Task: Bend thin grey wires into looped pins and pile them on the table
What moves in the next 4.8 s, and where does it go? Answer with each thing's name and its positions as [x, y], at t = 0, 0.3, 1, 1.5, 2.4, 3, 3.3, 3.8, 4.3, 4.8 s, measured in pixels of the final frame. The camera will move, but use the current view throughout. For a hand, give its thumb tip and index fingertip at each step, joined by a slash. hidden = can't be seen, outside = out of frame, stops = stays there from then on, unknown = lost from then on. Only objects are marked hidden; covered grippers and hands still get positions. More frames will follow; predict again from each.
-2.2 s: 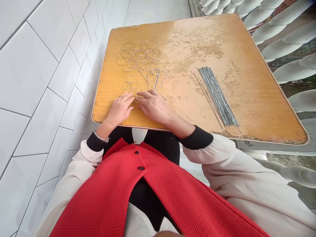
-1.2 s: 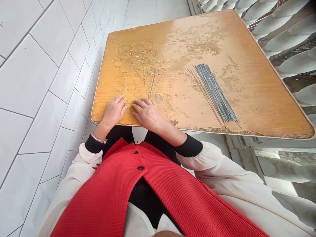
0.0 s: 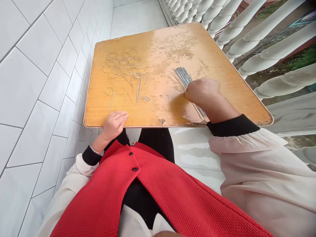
thin grey wire: hidden hidden hidden hidden [135, 105] [126, 94] [126, 95] [126, 95] [133, 104] [133, 105]
left hand: [126, 118]/[129, 116] [126, 118]/[129, 117] [126, 118]/[129, 116] [126, 117]/[129, 116] [117, 94]/[119, 93] [121, 86]/[122, 92] [121, 87]/[123, 93] [121, 93]/[121, 94] [126, 100]/[126, 104] [124, 102]/[126, 102]

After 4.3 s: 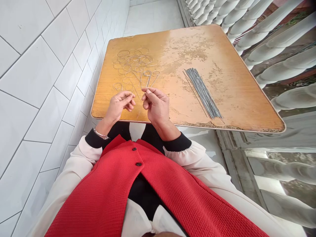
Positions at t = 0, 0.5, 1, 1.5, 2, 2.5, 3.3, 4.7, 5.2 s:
thin grey wire: [141, 99] [140, 100] [141, 103] [143, 104] [144, 106] [142, 104] stops
left hand: [134, 94]/[134, 98] [132, 96]/[133, 97] [132, 98]/[132, 98] [130, 106]/[135, 103] [135, 107]/[132, 106] [140, 107]/[136, 108] [137, 105]/[138, 100] [132, 96]/[135, 100] [129, 95]/[133, 100]
right hand: [144, 87]/[141, 91] [143, 90]/[140, 93] [140, 94]/[139, 97] [141, 95]/[141, 98] stops

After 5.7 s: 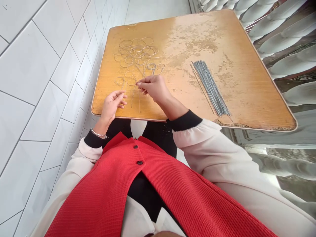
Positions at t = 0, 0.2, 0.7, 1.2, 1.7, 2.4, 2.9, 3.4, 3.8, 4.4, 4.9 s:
left hand: [124, 94]/[125, 93] [123, 96]/[124, 94] [123, 98]/[125, 97] [123, 101]/[126, 100] [128, 91]/[130, 91] [134, 90]/[130, 90] [125, 85]/[127, 85] [127, 88]/[130, 90] [128, 88]/[131, 87] [127, 86]/[131, 86] [125, 102]/[127, 101]
right hand: [136, 85]/[137, 87] [136, 81]/[136, 82] [160, 83]/[157, 83] [200, 86]/[197, 84] [142, 101]/[136, 101] [137, 105]/[134, 110] [140, 104]/[138, 108] [141, 108]/[139, 111] [142, 115]/[141, 118] [143, 114]/[140, 113] [140, 118]/[137, 115]

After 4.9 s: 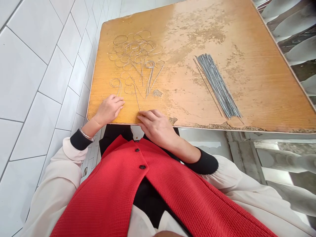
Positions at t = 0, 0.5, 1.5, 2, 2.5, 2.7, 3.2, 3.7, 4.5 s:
straight grey wire: [208, 88] [208, 88] [208, 88] [208, 88] [208, 88] [208, 88] [209, 87] [209, 86] [191, 90]
left hand: [122, 105]/[125, 103] [133, 101]/[135, 95] [121, 93]/[127, 86] [130, 99]/[134, 94] [126, 100]/[133, 94] [122, 96]/[131, 86] [114, 103]/[119, 96] [115, 105]/[119, 99] [129, 96]/[131, 95]
right hand: [139, 122]/[136, 119] [138, 122]/[135, 117] [140, 121]/[137, 117] [138, 122]/[134, 118] [137, 122]/[134, 120] [148, 114]/[144, 110] [213, 84]/[220, 82] [219, 84]/[232, 85] [192, 83]/[194, 83]

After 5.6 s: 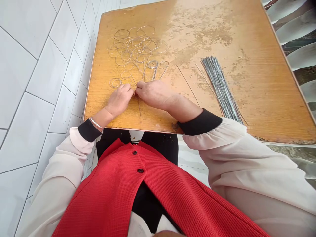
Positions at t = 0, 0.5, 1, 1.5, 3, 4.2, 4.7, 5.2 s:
left hand: [130, 93]/[130, 99] [130, 96]/[131, 97] [130, 94]/[133, 96] [131, 94]/[133, 96] [133, 95]/[134, 100] [129, 87]/[134, 85] [135, 93]/[137, 93] [135, 91]/[137, 93]
right hand: [140, 92]/[140, 97] [136, 95]/[138, 97] [138, 91]/[137, 93] [137, 91]/[135, 95] [142, 105]/[136, 107] [144, 94]/[139, 94] [140, 91]/[141, 94] [141, 91]/[140, 94]

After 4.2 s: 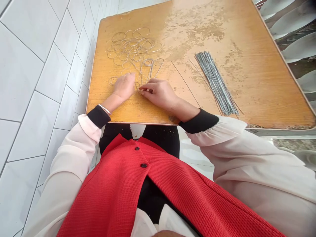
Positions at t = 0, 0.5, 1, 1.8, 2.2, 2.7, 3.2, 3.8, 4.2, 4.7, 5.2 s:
thin grey wire: [138, 89] [141, 93] [141, 92] [140, 82] [141, 83] [137, 77] stops
left hand: [128, 85]/[133, 83] [133, 91]/[136, 91] [134, 89]/[135, 91] [135, 84]/[135, 87] [137, 84]/[138, 86] [132, 72]/[131, 76] [130, 66]/[130, 73] [126, 71]/[129, 76] [130, 71]/[133, 77] stops
right hand: [143, 91]/[138, 91] [139, 88]/[140, 91] [140, 88]/[139, 92] [142, 74]/[141, 76] [137, 79]/[142, 83] [135, 81]/[141, 85] [135, 81]/[141, 85] [135, 84]/[140, 86] [137, 80]/[139, 82] stops

